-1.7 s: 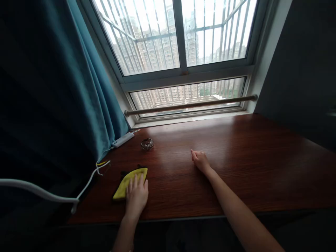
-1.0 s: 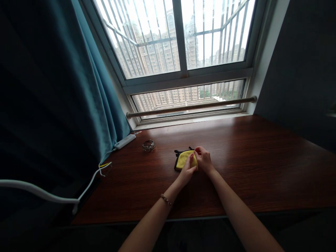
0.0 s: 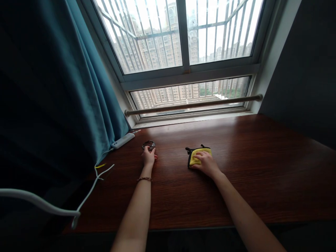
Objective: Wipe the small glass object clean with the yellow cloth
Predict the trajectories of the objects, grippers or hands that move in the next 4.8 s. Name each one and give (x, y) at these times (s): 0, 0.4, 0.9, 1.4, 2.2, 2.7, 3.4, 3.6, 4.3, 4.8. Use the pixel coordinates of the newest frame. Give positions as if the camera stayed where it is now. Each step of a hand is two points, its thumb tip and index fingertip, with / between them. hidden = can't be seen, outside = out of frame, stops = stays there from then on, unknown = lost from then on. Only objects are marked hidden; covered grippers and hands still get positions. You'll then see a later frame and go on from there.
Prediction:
small round glass ashtray: (149, 146) (163, 141) (195, 147) (196, 148) (194, 148) (193, 153) (190, 151) (190, 151) (192, 153) (197, 157)
left hand: (155, 148)/(151, 147) (168, 148)/(165, 147) (199, 160)/(199, 156) (197, 157)/(192, 149) (193, 153)/(193, 147) (199, 160)/(193, 147) (196, 156)/(185, 146) (195, 156)/(183, 144) (197, 161)/(191, 146) (203, 167)/(196, 147)
right hand: (193, 167)/(193, 158) (214, 144)/(210, 146) (204, 149)/(204, 146) (205, 149)/(203, 146) unknown

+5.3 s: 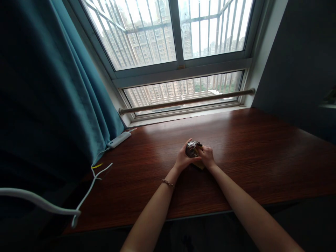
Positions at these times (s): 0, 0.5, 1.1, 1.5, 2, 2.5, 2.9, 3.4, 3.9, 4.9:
left hand: (200, 159)/(192, 139) (196, 153)/(193, 143) (197, 155)/(191, 140) (193, 151)/(193, 143) (199, 158)/(193, 140) (193, 151)/(194, 144) (200, 159)/(197, 145) (194, 152)/(193, 143) (199, 157)/(197, 149) (198, 155)/(195, 143)

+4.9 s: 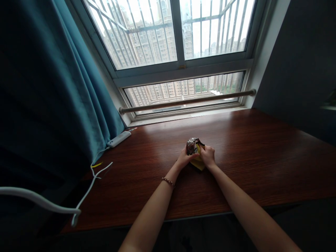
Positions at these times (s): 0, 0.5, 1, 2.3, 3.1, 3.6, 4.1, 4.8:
yellow cloth with black trim: (198, 158) (196, 159) (197, 159) (196, 159) (196, 159) (199, 154) (196, 146) (197, 148)
small round glass ashtray: (192, 147) (191, 148) (190, 147) (188, 151) (188, 151) (182, 146) (187, 147) (186, 149)
left hand: (198, 155)/(195, 144) (194, 151)/(195, 145) (196, 154)/(194, 145) (189, 148)/(193, 149) (190, 148)/(194, 147) (176, 142)/(187, 144) (184, 143)/(193, 144) (185, 143)/(191, 144)
right hand: (199, 144)/(198, 150) (195, 148)/(197, 149) (198, 145)/(198, 148) (195, 147)/(196, 150) (193, 149)/(196, 149) (211, 140)/(207, 144) (189, 153)/(188, 148) (187, 156)/(183, 153)

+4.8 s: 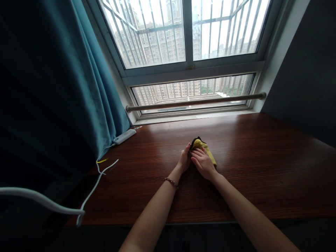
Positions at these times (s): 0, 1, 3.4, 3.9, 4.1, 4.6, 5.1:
yellow cloth with black trim: (204, 150) (204, 152) (203, 162) stops
small round glass ashtray: (192, 150) (190, 148) (202, 150) (199, 154) (199, 155) (195, 146) (198, 147)
left hand: (191, 145)/(197, 146) (192, 147)/(193, 152) (207, 160)/(198, 142) (200, 149)/(203, 153) (194, 148)/(198, 154) (188, 146)/(193, 146) (192, 147)/(199, 148)
right hand: (193, 158)/(189, 155) (193, 155)/(191, 147) (214, 144)/(203, 143) (204, 150)/(199, 145) (209, 145)/(198, 145) (208, 144)/(199, 144) (211, 144)/(205, 139)

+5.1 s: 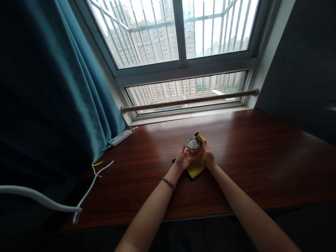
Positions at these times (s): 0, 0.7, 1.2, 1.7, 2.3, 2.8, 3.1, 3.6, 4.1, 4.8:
small round glass ashtray: (193, 145) (184, 146) (191, 149) (187, 150) (189, 150) (186, 148) (182, 145) (178, 144) (189, 148) (190, 149)
left hand: (187, 145)/(194, 146) (176, 144)/(186, 142) (187, 144)/(194, 147) (185, 145)/(192, 145) (184, 144)/(191, 146) (182, 144)/(189, 146) (177, 145)/(182, 145) (175, 147)/(178, 145) (183, 144)/(189, 147) (186, 145)/(190, 145)
right hand: (206, 142)/(199, 136) (192, 150)/(185, 151) (197, 145)/(191, 140) (192, 150)/(186, 148) (195, 147)/(189, 142) (197, 145)/(192, 140) (194, 147)/(190, 141) (192, 149)/(187, 144) (197, 145)/(192, 141) (197, 145)/(192, 141)

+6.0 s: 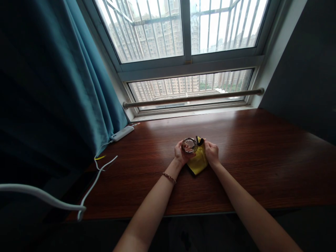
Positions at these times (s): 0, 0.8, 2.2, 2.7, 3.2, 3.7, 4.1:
yellow cloth with black trim: (198, 159) (197, 159) (204, 155) (197, 158) (194, 159) (198, 158) (214, 154)
small round glass ashtray: (190, 146) (189, 147) (185, 144) (172, 141) (174, 141) stops
left hand: (184, 141)/(186, 147) (184, 141)/(187, 147) (179, 143)/(184, 144) (168, 142)/(172, 143) (169, 142)/(172, 143) stops
right hand: (205, 140)/(203, 148) (199, 144)/(195, 143) (221, 141)/(218, 141) (198, 154)/(194, 151) (193, 168)/(189, 165) (182, 172)/(185, 152) (201, 166)/(202, 147)

